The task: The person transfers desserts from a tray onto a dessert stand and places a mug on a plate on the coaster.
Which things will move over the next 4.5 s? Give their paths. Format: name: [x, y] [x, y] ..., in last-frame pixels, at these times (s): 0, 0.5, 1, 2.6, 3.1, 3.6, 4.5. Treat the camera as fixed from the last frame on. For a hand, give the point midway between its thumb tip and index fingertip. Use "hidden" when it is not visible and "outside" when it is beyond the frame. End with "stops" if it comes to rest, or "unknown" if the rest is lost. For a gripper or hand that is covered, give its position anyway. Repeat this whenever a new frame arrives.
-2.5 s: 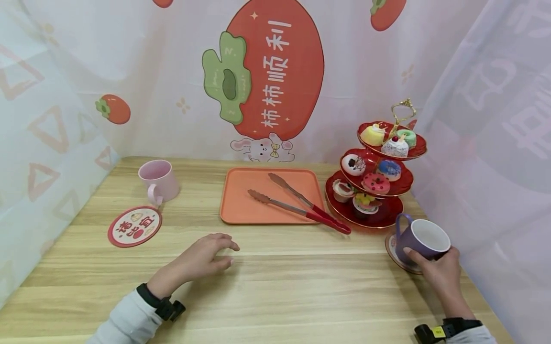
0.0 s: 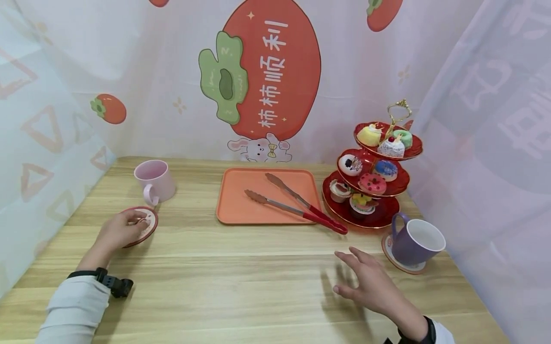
red-rimmed round coaster: [140, 226] [136, 225] [135, 225] hidden [155, 223] [181, 224] [227, 239]
left hand: [142, 220] [120, 227] [108, 225] unknown
right hand: [332, 272] [318, 279] [315, 281] [316, 280] [316, 281] [317, 282] [312, 277]

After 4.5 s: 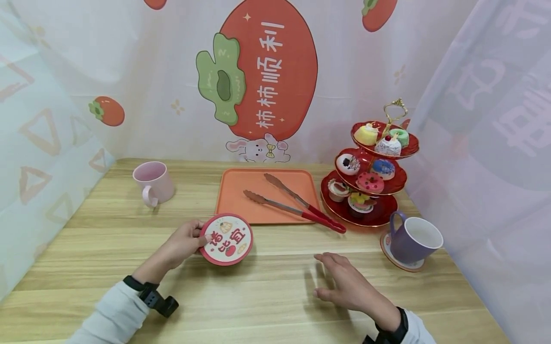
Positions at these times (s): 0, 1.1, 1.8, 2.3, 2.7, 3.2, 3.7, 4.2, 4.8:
red-rimmed round coaster: [226, 239] [265, 258] [276, 266] [280, 266] [300, 260] [329, 255] [344, 254] [350, 256] [352, 257]
left hand: [205, 234] [247, 249] [257, 257] [258, 259] [251, 261] [244, 257] [236, 257] stops
right hand: [311, 276] [293, 258] [293, 263] [296, 263] [316, 258] [345, 257] [361, 255] [368, 256] [371, 258]

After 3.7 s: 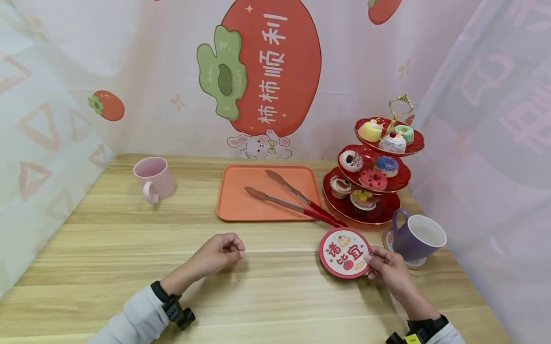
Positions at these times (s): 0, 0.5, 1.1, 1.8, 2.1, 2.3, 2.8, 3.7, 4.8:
left hand: [238, 255] [236, 256] [235, 257] [235, 256] [235, 255] [231, 248] [217, 230] [173, 205] [148, 192]
right hand: [363, 253] [371, 255] [373, 256] [373, 254] [371, 255] [364, 257] [346, 264] [331, 278] [326, 286]

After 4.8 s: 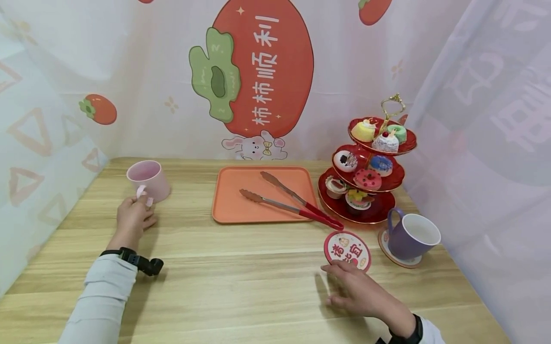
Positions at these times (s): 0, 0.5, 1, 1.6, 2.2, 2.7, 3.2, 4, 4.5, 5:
pink mug: [149, 182] [149, 181] [148, 181] [149, 182] [164, 183] [177, 189] [193, 194] [228, 211] [243, 226] [266, 246]
left hand: [142, 195] [141, 197] [141, 197] [140, 195] [144, 197] [154, 202] [166, 207] [194, 224] [210, 236] [231, 251]
right hand: [321, 286] [320, 287] [320, 286] [320, 284] [322, 284] [321, 283] [322, 282] [318, 279] [314, 274] [308, 270]

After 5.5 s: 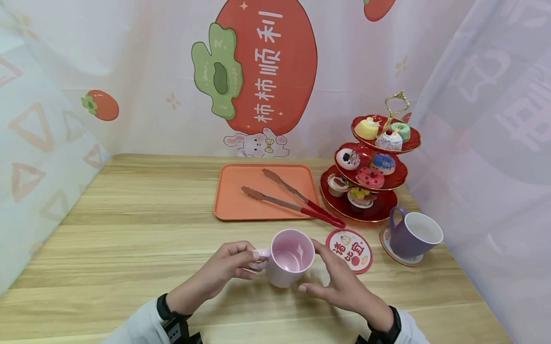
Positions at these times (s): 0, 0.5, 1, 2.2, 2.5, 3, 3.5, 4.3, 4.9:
pink mug: [289, 258] [296, 257] [296, 253] [317, 251] [330, 247] [349, 245] [356, 243] stops
left hand: [254, 260] [262, 260] [263, 255] [257, 253] [238, 245] [222, 245] [223, 252] [222, 251] unknown
right hand: [299, 264] [295, 261] [295, 257] [317, 256] [330, 251] [349, 251] [359, 246] stops

